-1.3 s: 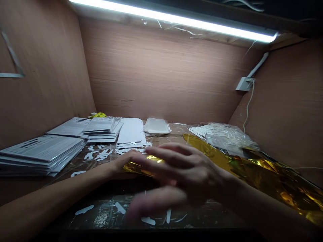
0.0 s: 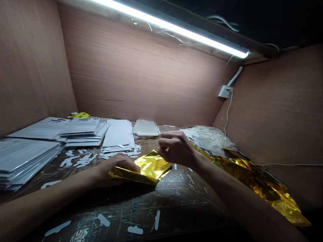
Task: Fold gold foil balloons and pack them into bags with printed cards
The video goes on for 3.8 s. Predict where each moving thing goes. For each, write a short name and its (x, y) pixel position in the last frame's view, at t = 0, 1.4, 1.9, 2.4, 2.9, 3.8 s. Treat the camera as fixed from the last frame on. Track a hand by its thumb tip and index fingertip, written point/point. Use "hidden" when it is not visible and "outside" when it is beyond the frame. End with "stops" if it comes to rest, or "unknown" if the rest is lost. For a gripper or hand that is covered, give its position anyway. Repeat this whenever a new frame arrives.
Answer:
gold foil balloon: (146, 168) (154, 168) (156, 167) (154, 165) (157, 167) (156, 167)
left hand: (128, 181)/(136, 171) (159, 168)/(147, 166) (159, 166)/(148, 164) (158, 161)/(153, 156) (154, 166)/(158, 172) (155, 176)/(162, 170)
right hand: (160, 145)/(164, 153) (158, 173)/(160, 163) (158, 173)/(161, 164) (159, 173)/(160, 164) (159, 173)/(158, 162) (157, 160)/(158, 149)

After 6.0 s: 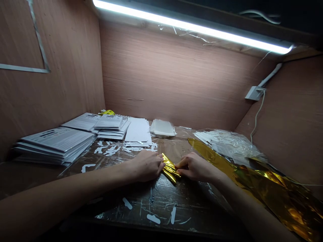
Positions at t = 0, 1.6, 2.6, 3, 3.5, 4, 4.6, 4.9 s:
gold foil balloon: (170, 169) (171, 153) (171, 153) (171, 153) (182, 139) (180, 143) (171, 165) (171, 171)
white printed folding card: (138, 130) (138, 130) (139, 128) (138, 128) (153, 124) (170, 159) stops
right hand: (179, 170)/(178, 175) (175, 157)/(173, 154) (175, 157)/(172, 154) (175, 157)/(172, 154) (183, 143)/(182, 140) (179, 145)/(179, 142) (176, 167)/(167, 166) (178, 177)/(169, 175)

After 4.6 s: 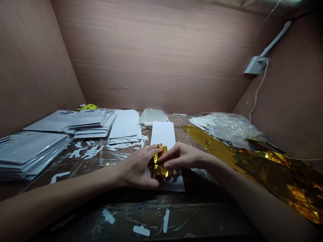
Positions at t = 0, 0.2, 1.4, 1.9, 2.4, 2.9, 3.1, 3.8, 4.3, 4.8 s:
gold foil balloon: (160, 163) (161, 169) (163, 168) (163, 168) (164, 169) (165, 171) (165, 172) (164, 171) hidden hidden
white printed folding card: (165, 149) (165, 149) (165, 149) (165, 149) (165, 149) (165, 149) (165, 149) (166, 154) (169, 174) (167, 171)
left hand: (160, 181)/(167, 156) (165, 191)/(167, 162) (155, 181)/(164, 158) (156, 178)/(162, 156) (159, 180)/(162, 157) (161, 191)/(170, 168) (162, 196)/(169, 169) (166, 195)/(168, 168) (165, 188)/(170, 182) (154, 150)/(154, 145)
right hand: (165, 167)/(156, 164) (169, 177)/(159, 174) (166, 167)/(161, 163) (166, 164)/(162, 161) (166, 160)/(163, 160) (164, 161)/(162, 163) (165, 157)/(163, 158) (169, 145)/(168, 146) (169, 165)/(165, 150) (167, 162)/(161, 140)

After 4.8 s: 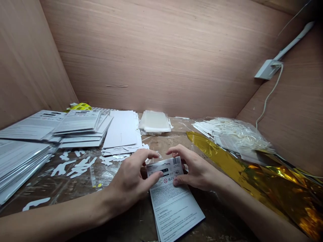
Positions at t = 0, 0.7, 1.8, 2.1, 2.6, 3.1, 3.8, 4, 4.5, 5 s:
white printed folding card: (174, 196) (172, 159) (169, 147) (168, 147) (167, 159) (174, 142) (178, 138) (176, 142) (170, 151) (165, 162)
left hand: (160, 171)/(159, 162) (155, 152)/(156, 151) (153, 151)/(155, 150) (150, 153)/(153, 153) (150, 154)/(151, 151) (148, 148)/(153, 161) (152, 125)/(146, 125) (149, 125)/(143, 123) (147, 116)/(146, 114) (142, 131)/(145, 132)
right hand: (174, 183)/(166, 155) (181, 159)/(177, 152) (176, 159)/(173, 159) (176, 158)/(173, 160) (179, 166)/(177, 164) (186, 150)/(184, 149) (189, 148)/(186, 152) (189, 151)/(185, 154) (179, 157)/(180, 158) (178, 168)/(178, 166)

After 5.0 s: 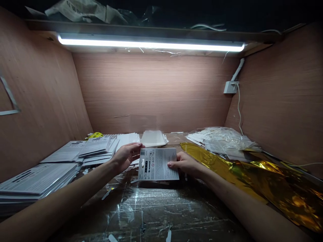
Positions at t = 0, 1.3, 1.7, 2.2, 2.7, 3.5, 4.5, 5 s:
white printed folding card: (158, 165) (162, 168) (163, 158) (165, 150) (162, 151) (159, 150) stops
clear plastic bag: (144, 132) (142, 154) (146, 153) (145, 148) (143, 149) (140, 149) (141, 147) (141, 146)
left hand: (141, 145)/(143, 145) (138, 149)/(141, 149) (138, 150)/(143, 149) (141, 154)/(149, 153) (144, 157)/(151, 158) (146, 158)/(153, 156) (141, 153)/(148, 154) (142, 153)/(148, 151)
right hand: (167, 167)/(170, 168) (169, 166)/(168, 167) (170, 158)/(172, 161) (171, 150)/(178, 158) (169, 152)/(174, 159) (167, 153)/(169, 162) (164, 159)/(160, 167) (162, 160)/(159, 169)

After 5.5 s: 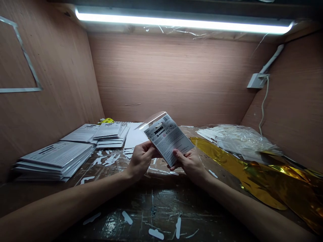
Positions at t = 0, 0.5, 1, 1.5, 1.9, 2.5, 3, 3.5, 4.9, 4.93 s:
white printed folding card: (169, 141) (168, 141) (167, 142) (166, 143) (167, 142) (167, 143) (167, 144) (164, 146) (157, 143) (157, 143)
clear plastic bag: (161, 132) (160, 133) (159, 133) (157, 134) (158, 134) (159, 135) (156, 137) (158, 141) (157, 143) (157, 143)
left hand: (161, 144)/(165, 145) (163, 147)/(166, 148) (167, 153)/(167, 150) (167, 156)/(164, 152) (164, 150)/(166, 148) (164, 151)/(165, 151) (149, 135)/(155, 134) (157, 140)/(159, 140) (161, 146)/(162, 147) (162, 146)/(162, 147)

